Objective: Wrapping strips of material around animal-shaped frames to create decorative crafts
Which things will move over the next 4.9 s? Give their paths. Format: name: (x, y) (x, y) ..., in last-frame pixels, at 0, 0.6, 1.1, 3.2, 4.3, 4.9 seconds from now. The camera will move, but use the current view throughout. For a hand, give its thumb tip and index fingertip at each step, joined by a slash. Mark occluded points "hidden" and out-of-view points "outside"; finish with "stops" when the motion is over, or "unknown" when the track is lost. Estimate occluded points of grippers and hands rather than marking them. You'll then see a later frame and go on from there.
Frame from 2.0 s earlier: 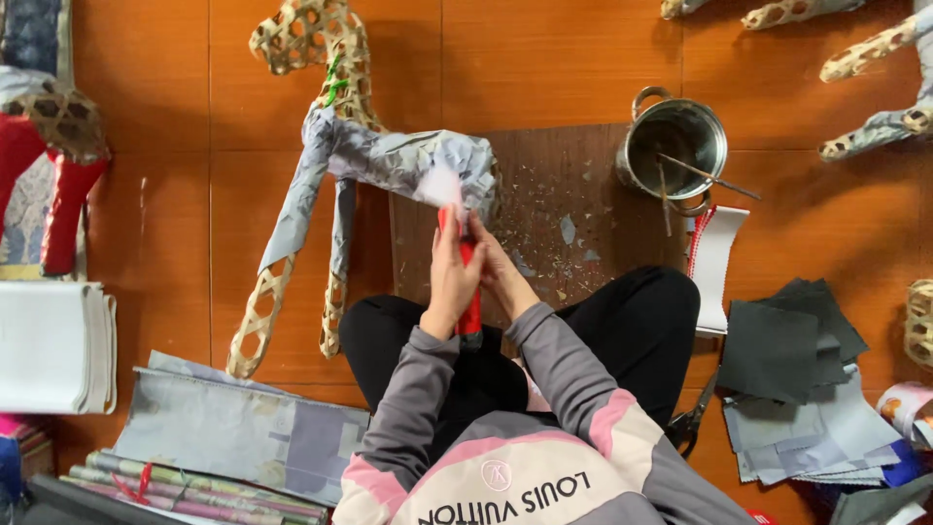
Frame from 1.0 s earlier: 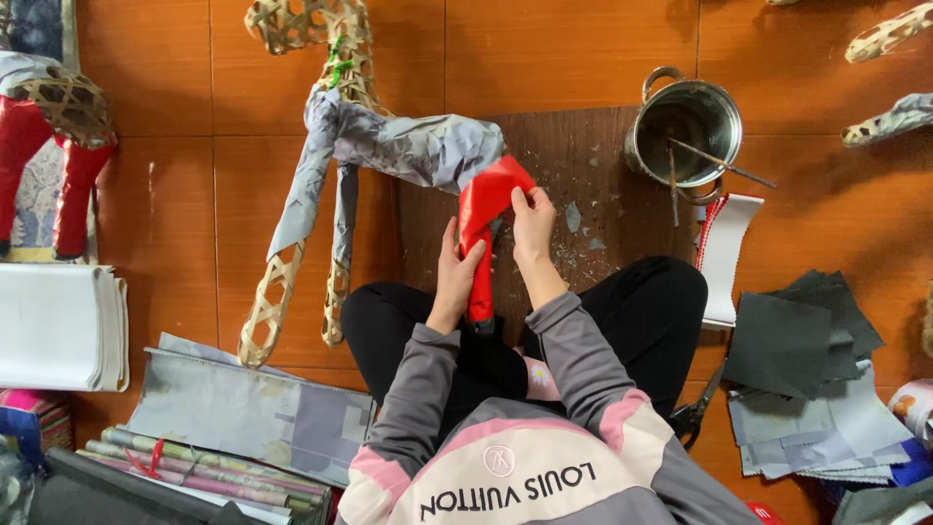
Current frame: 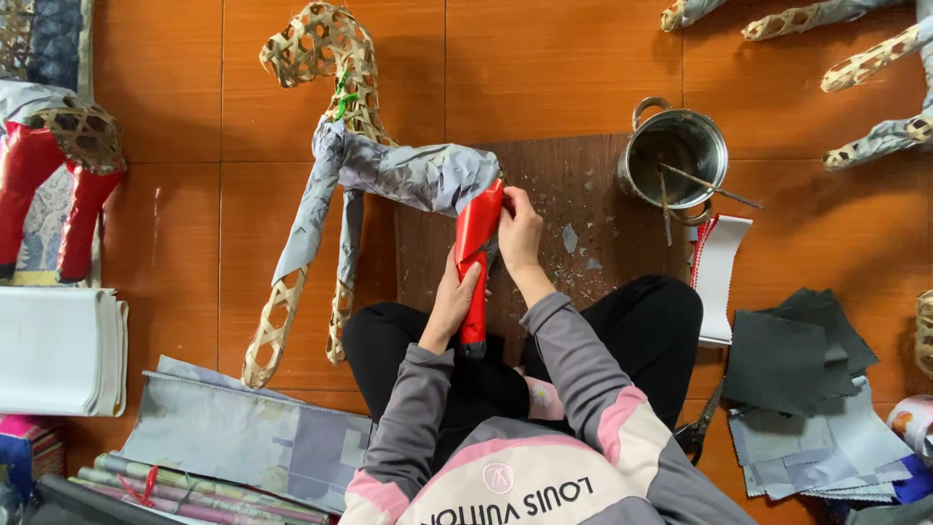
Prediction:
woven bamboo horse frame with grey paper: (401, 174) (399, 175) (404, 177) (480, 85) stops
short red paper strip: (475, 233) (474, 243) (482, 253) (586, 132) stops
dark grey paper square: (773, 362) (773, 362) (773, 362) (594, 318) (497, 299) (471, 293)
left hand: (479, 262)/(461, 241) (461, 263)/(464, 252) (254, 359)/(239, 355) (516, 305)/(514, 285) (438, 312)/(434, 292) (449, 295)/(451, 286)
right hand: (503, 207)/(506, 190) (495, 187)/(506, 174) (496, 286)/(493, 274) (600, 360)/(600, 359) (539, 292)/(539, 282) (481, 329)/(479, 308)

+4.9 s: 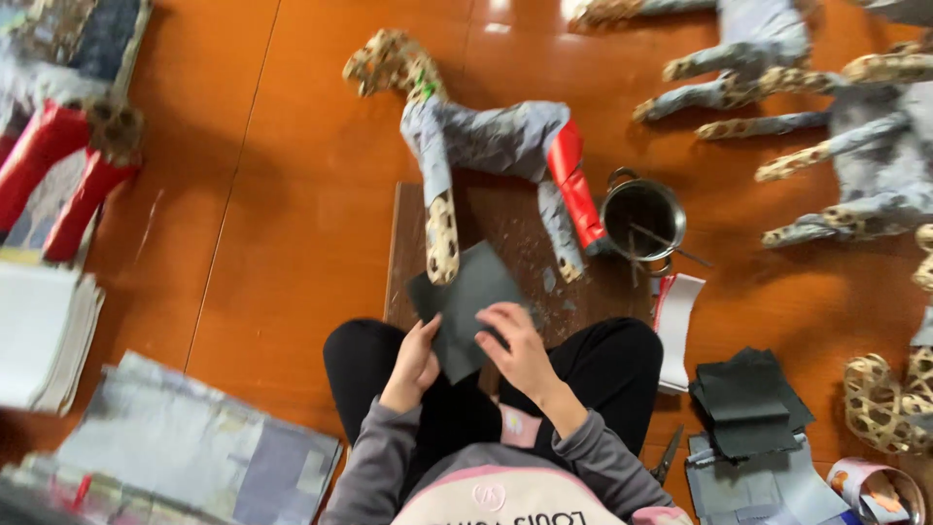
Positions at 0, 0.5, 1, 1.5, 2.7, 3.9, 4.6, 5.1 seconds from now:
woven bamboo horse frame with grey paper: (488, 139) (488, 139) (488, 139) (494, 145) (485, 157) (489, 159) (490, 156) (482, 156)
dark grey paper square: (466, 309) (446, 309) (419, 286) (432, 275) (446, 290) (466, 302) (450, 306) (438, 308)
left hand: (443, 312)/(445, 306) (419, 304)/(446, 303) (412, 275)/(444, 275) (447, 277)/(439, 268) (445, 252)/(427, 243) (466, 271)/(450, 255) (445, 265)/(447, 263) (458, 263)/(458, 272)
right hand: (477, 336)/(476, 317) (475, 303)/(478, 284) (461, 314)/(457, 312) (450, 258)/(473, 269) (445, 268)/(442, 260) (458, 303)/(465, 303) (453, 284)/(463, 270) (446, 266)/(445, 267)

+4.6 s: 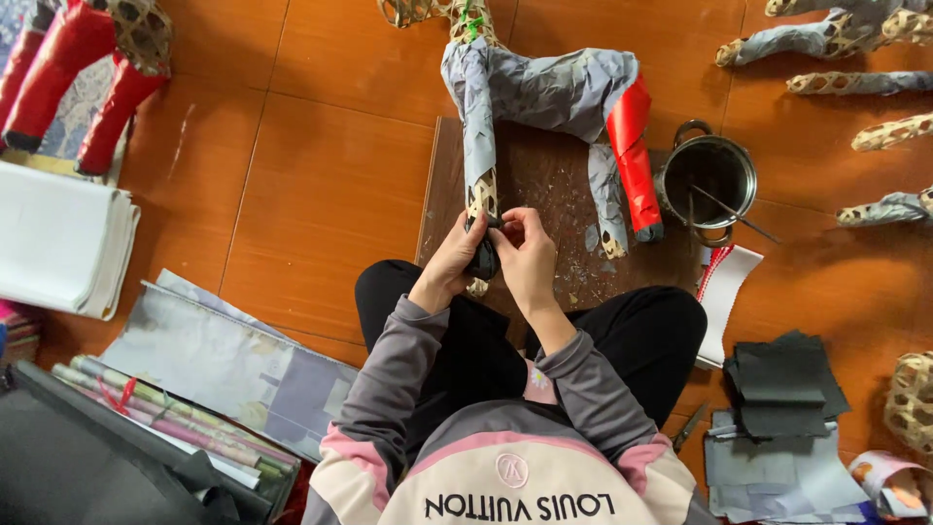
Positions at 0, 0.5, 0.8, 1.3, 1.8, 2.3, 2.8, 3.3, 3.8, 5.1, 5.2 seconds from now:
dark grey paper square: (484, 254) (467, 255) (455, 249) (442, 241) (487, 229) (481, 236) (481, 236) (481, 236) (481, 236) hidden hidden
long red paper strip with white back: (723, 299) (723, 299) (723, 299) (729, 298) (773, 361) (660, 372) (623, 377) (645, 299) (734, 329) (543, 246) (544, 245)
spare paper strip with white back: hidden hidden hidden hidden hidden hidden hidden (613, 376) (642, 388) stops
left hand: (484, 210)/(484, 208) (498, 209)/(496, 219) (492, 212)/(489, 226) (471, 205)/(477, 214) (513, 194)/(456, 142) (602, 371)/(635, 331) (570, 371)/(558, 362) (525, 347)/(538, 336) (487, 312)/(492, 291) (466, 236)/(463, 228) (450, 227)/(463, 228)
right hand: (492, 232)/(504, 217) (483, 211)/(483, 212) (548, 220)/(544, 208) (704, 345)/(758, 340) (795, 344)/(848, 330) (740, 393)/(733, 338) (691, 371)/(679, 366) (645, 314)/(661, 315) (689, 168)/(692, 164) (476, 244)/(466, 206) (472, 245)/(462, 208)

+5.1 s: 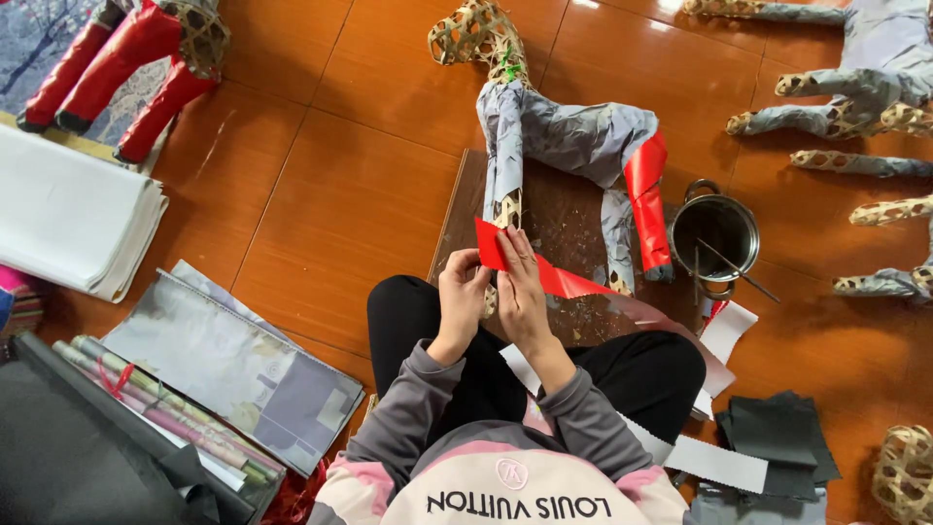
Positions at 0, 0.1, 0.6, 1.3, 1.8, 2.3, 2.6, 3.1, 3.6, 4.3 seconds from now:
woven bamboo horse frame with grey paper: (566, 136) (565, 135) (571, 131) (571, 131) (570, 132) (572, 130) (571, 128) (567, 133) (579, 153) (579, 146)
long red paper strip with white back: (561, 280) (562, 279) (557, 271) (547, 278) (548, 283) (554, 286) (552, 273) (490, 263) (466, 243) (549, 208)
left hand: (492, 262)/(490, 254) (478, 252)/(490, 254) (482, 250)/(491, 254) (498, 260)/(482, 259) (477, 258)/(470, 258) (525, 268)/(490, 253) (528, 269)/(502, 257) (519, 266)/(512, 264) (485, 248)/(438, 210) (525, 251)/(491, 238)
right hand: (503, 270)/(499, 234) (499, 270)/(493, 236) (493, 270)/(491, 237) (527, 271)/(519, 291) (511, 272)/(508, 295) (513, 268)/(504, 287) (526, 276)/(516, 300) (488, 237)/(483, 256) (494, 236)/(484, 246) (537, 234)/(537, 250)

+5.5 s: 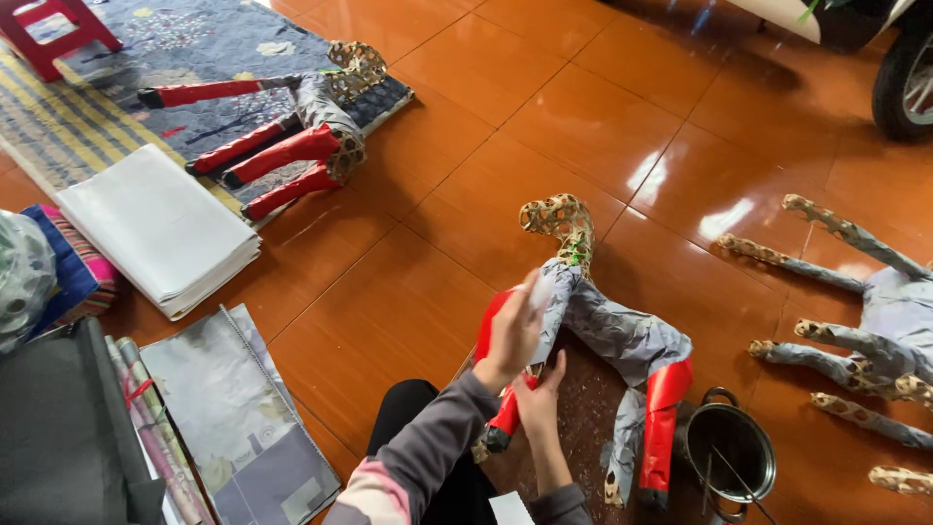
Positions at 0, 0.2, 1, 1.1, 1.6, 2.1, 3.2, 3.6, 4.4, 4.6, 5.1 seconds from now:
long red paper strip with white back: (499, 324) (539, 357) (571, 390) (560, 385) (532, 339) (575, 360) (522, 379) (549, 338) (511, 397) stops
thin wooden glue stick: (707, 483) (707, 483) (707, 483) (707, 483) (707, 483) (707, 483) hidden hidden hidden (728, 467) (685, 472)
left hand: (546, 304)/(537, 273) (600, 375)/(638, 344) (538, 393)/(520, 366) (538, 391)/(523, 362) (542, 320)/(522, 270) (566, 357)/(538, 332) (548, 296)/(555, 263) (569, 332)/(538, 305) (550, 342)/(573, 325) (556, 337)/(572, 324) (556, 334)/(572, 324)
right hand: (519, 378)/(565, 354) (534, 371)/(561, 369) (556, 382)/(548, 383) (539, 355)/(529, 361) (535, 345)/(542, 347) (563, 357)/(559, 359) (543, 327)/(576, 315) (565, 331)/(562, 340) (608, 371)/(609, 360) (698, 459)/(706, 459) (672, 515)/(679, 504)

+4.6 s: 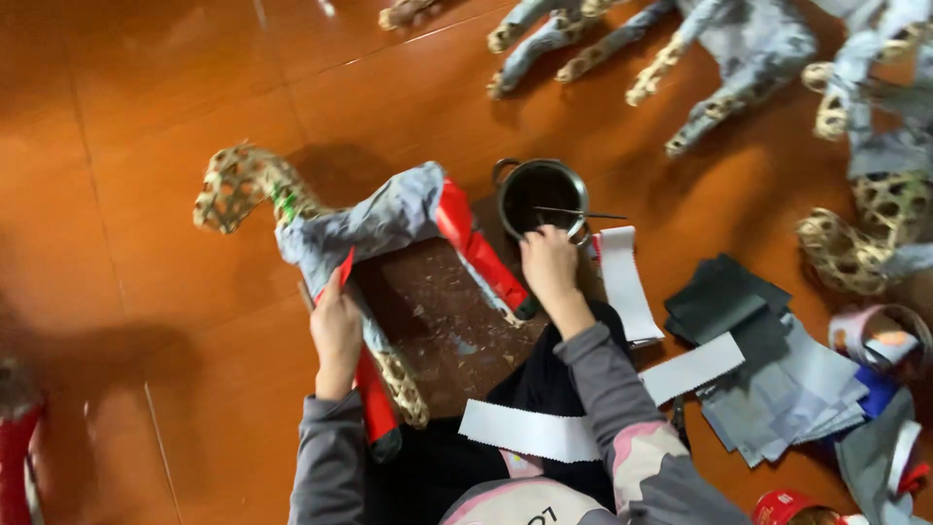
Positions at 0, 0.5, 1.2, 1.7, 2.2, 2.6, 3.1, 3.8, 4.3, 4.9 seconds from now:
woven bamboo horse frame with grey paper: (364, 225) (368, 232) (365, 238) (372, 242) (366, 243) (368, 243) (367, 238) (364, 238) (366, 246) (356, 246)
long red paper strip with white back: (367, 382) (369, 383) (368, 368) (381, 370) (374, 374) (371, 372) (368, 348) (371, 375) (354, 357) (345, 343)
thin wooden glue stick: (541, 226) (530, 254) (455, 269) (332, 319) (508, 219) (574, 238) stops
left hand: (342, 296)/(340, 270) (335, 297)/(337, 272) (327, 305)/(313, 278) (333, 316)/(307, 288) (335, 315)/(300, 279) (356, 290)/(302, 264) (335, 293)/(318, 272) (359, 313)/(322, 306) (302, 318)/(320, 314) (308, 355)/(309, 355)
right hand: (521, 244)/(526, 237) (550, 291)/(549, 275) (477, 273)/(464, 268) (388, 325)/(372, 319) (546, 254)/(542, 243) (463, 304)/(445, 294) (365, 300)/(366, 302) (326, 300)/(337, 315) (332, 278)/(318, 324) (346, 383)/(343, 343)

